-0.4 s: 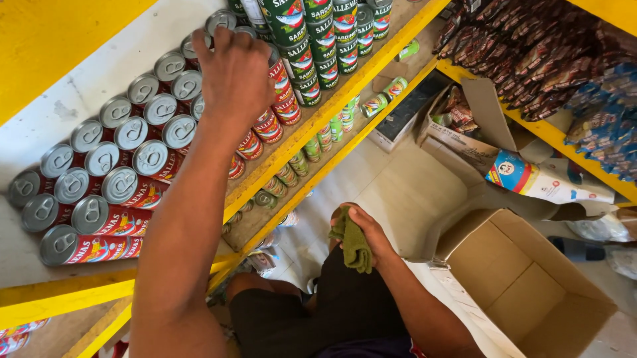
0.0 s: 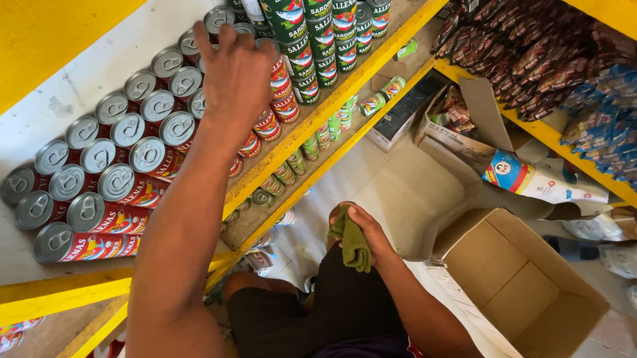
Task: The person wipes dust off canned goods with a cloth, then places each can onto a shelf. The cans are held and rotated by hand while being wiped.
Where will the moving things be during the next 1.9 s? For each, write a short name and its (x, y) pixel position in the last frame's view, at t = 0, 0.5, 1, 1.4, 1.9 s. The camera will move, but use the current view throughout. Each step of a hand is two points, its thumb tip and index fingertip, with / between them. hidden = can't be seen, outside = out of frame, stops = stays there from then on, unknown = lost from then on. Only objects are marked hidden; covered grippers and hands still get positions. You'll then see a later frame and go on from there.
left hand: (253, 71)/(259, 58) (257, 74)/(265, 61) (256, 78)/(260, 55) (257, 97)/(246, 55) (253, 100)/(250, 71)
right hand: (352, 208)/(340, 205) (352, 208)/(340, 204) (354, 208)/(342, 203) (350, 213)/(340, 210) (354, 219)/(345, 216)

